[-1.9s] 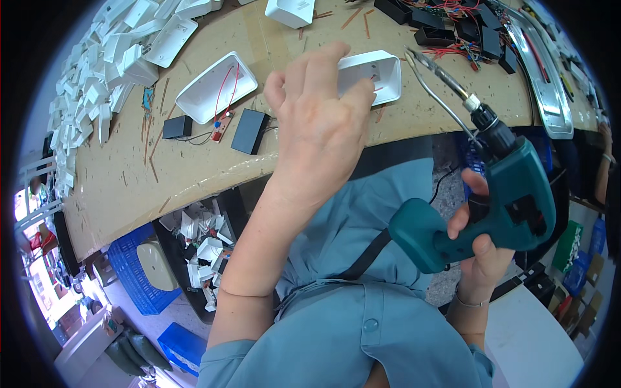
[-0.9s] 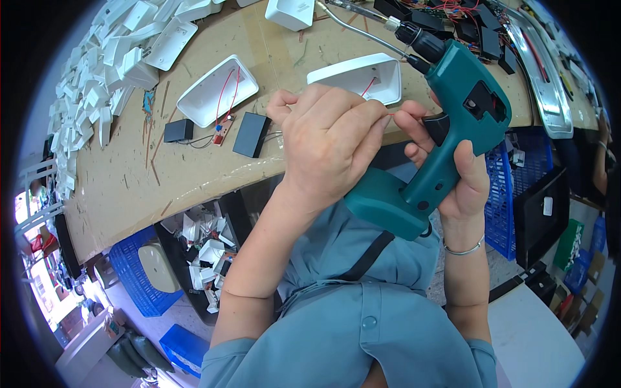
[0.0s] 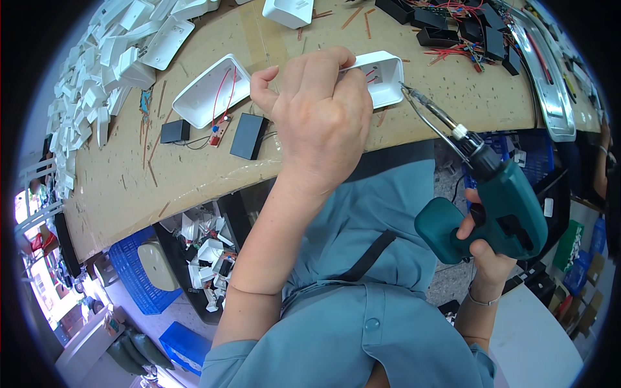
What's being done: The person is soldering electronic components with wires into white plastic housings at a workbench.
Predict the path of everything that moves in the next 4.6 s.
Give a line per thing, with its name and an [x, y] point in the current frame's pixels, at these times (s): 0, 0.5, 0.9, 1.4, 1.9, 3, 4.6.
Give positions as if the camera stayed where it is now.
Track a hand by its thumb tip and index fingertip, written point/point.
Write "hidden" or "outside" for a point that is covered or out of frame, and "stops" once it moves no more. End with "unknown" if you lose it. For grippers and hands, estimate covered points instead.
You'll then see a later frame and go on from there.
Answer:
teal soldering gun: [503, 207] [484, 192] [481, 183] [479, 178] [478, 178] [476, 180] [510, 207]
right hand: [478, 249]/[491, 184] [451, 231]/[472, 175] [446, 221]/[464, 169] [445, 215]/[463, 173] [443, 215]/[458, 180] [440, 216]/[454, 194] [478, 236]/[501, 182]

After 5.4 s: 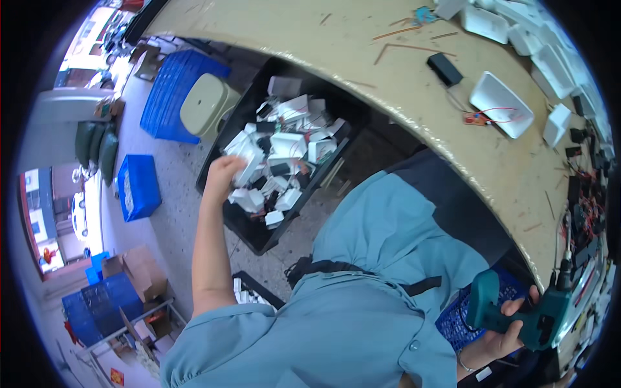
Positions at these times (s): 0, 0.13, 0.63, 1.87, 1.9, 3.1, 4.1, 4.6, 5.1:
teal soldering gun: [539, 318] [537, 320] [529, 326] [545, 271] [548, 261] [556, 256] [530, 265] [532, 258] [533, 258]
white plastic housing: [244, 158] [244, 172] hidden hidden hidden hidden hidden hidden hidden
white plastic housing: [502, 105] [502, 105] [502, 105] [502, 105] [502, 105] [522, 143] stops
black box with circuit board and wires: [444, 69] [444, 69] hidden [433, 61] [433, 61] [448, 84] stops
left hand: [246, 163]/[249, 161] [236, 174]/[234, 171] [482, 112]/[488, 110] [492, 120]/[500, 119] [491, 119]/[500, 119] [516, 148]/[518, 145] [515, 143]/[518, 140] stops
right hand: [520, 325]/[541, 295] [517, 326]/[542, 296] [508, 333]/[534, 305] [532, 298]/[540, 244] [537, 286]/[541, 232] [548, 272]/[549, 227] [502, 272]/[525, 252] [501, 266]/[521, 248] [499, 267]/[522, 250]

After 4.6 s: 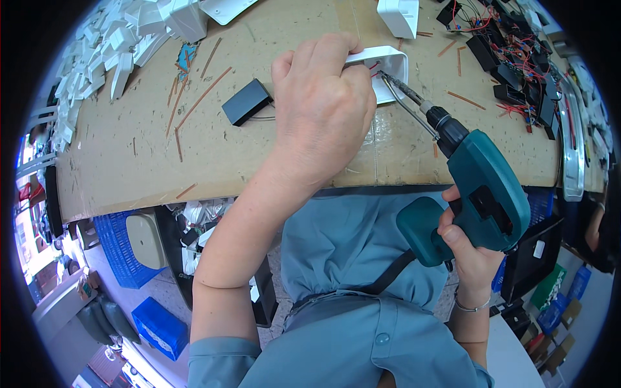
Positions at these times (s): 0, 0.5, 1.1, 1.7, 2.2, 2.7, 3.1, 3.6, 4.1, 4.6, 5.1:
teal soldering gun: [482, 186] [484, 185] [490, 198] [515, 225] [535, 237] [536, 215] [525, 211] [546, 187] [541, 168] [538, 179] [565, 208]
white plastic housing: [365, 76] [366, 76] [365, 77] [369, 75] [346, 50] [190, 255] [223, 290] hidden hidden hidden hidden
left hand: [359, 82]/[360, 75] [359, 81]/[357, 82] [359, 82]/[360, 77] [368, 87]/[369, 69] [352, 90]/[319, 25] [200, 275]/[184, 237] [189, 245]/[177, 226] [112, 57]/[102, 64] [146, 24]/[145, 26] [193, 8]/[183, 1] outside
right hand: [445, 229]/[463, 181] [443, 231]/[464, 185] [447, 243]/[475, 186] [481, 264]/[506, 197] [508, 262]/[526, 203] [510, 248]/[518, 179] [502, 247]/[514, 173] [538, 229]/[527, 164] [535, 209]/[521, 144] [531, 227]/[518, 153] [555, 248]/[554, 185]

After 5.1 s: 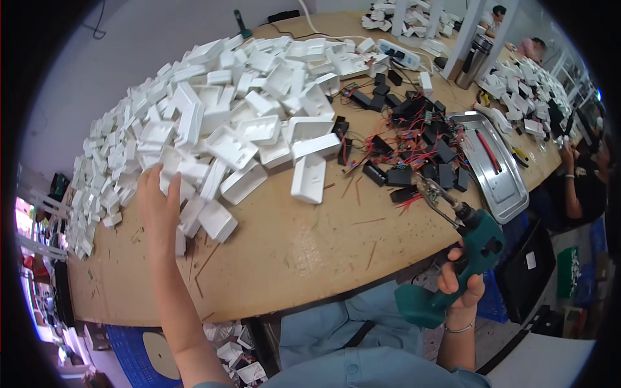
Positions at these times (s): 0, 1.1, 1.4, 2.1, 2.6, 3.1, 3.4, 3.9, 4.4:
teal soldering gun: [475, 246] [508, 244] [507, 241] [511, 234] [509, 237] [503, 260] [499, 254] [496, 265] [493, 266]
left hand: [184, 179]/[169, 165] [378, 114]/[369, 103] [394, 137]/[378, 134] [371, 127]/[363, 130] [317, 153]/[318, 146] [237, 147]/[247, 135] [222, 148]/[216, 143] [349, 239]/[340, 232] [358, 200]/[346, 201]
right hand: [476, 281]/[460, 236] [506, 263]/[498, 237] [505, 261]/[496, 235] [509, 257]/[498, 229] [507, 260]/[496, 225] [502, 280]/[491, 242] [501, 281]/[489, 240] [494, 290]/[483, 248] [492, 295]/[481, 254]

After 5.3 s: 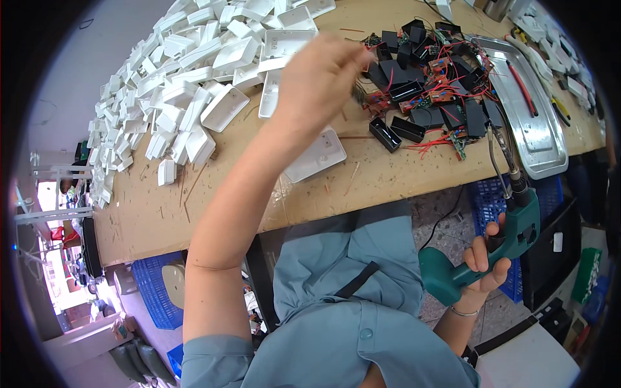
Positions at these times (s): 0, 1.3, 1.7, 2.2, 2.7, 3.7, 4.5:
teal soldering gun: [512, 231] [317, 178] [333, 168] [395, 163] [453, 190] [424, 242] [413, 226]
black box with circuit board and wires: [355, 95] [238, 220] [245, 207] [252, 193] [258, 182] stops
left hand: [368, 63]/[360, 61] [198, 165]/[211, 155] [276, 194]/[286, 187] [269, 180]/[273, 172] [316, 179]/[317, 174] [319, 156]/[316, 152] [322, 153]/[316, 150]
right hand: [506, 266]/[501, 210] [330, 215]/[295, 159] [354, 199]/[311, 146] [398, 181]/[375, 135] [440, 223]/[434, 165] [391, 273]/[417, 226] [384, 260]/[401, 219]

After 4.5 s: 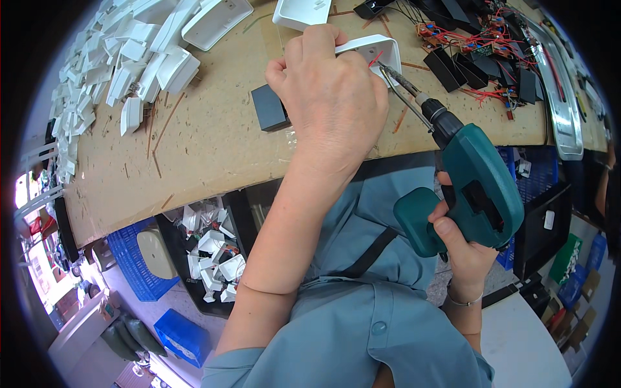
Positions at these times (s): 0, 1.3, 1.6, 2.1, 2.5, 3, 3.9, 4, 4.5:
teal soldering gun: [475, 182] [467, 174] [471, 175] [473, 179] [475, 177] [502, 211] [514, 212] [511, 211] [503, 209]
right hand: [436, 220]/[459, 172] [428, 220]/[445, 183] [432, 220]/[454, 174] [432, 225]/[458, 172] [434, 223]/[459, 172] [455, 247]/[491, 187] [477, 247]/[510, 183] unknown

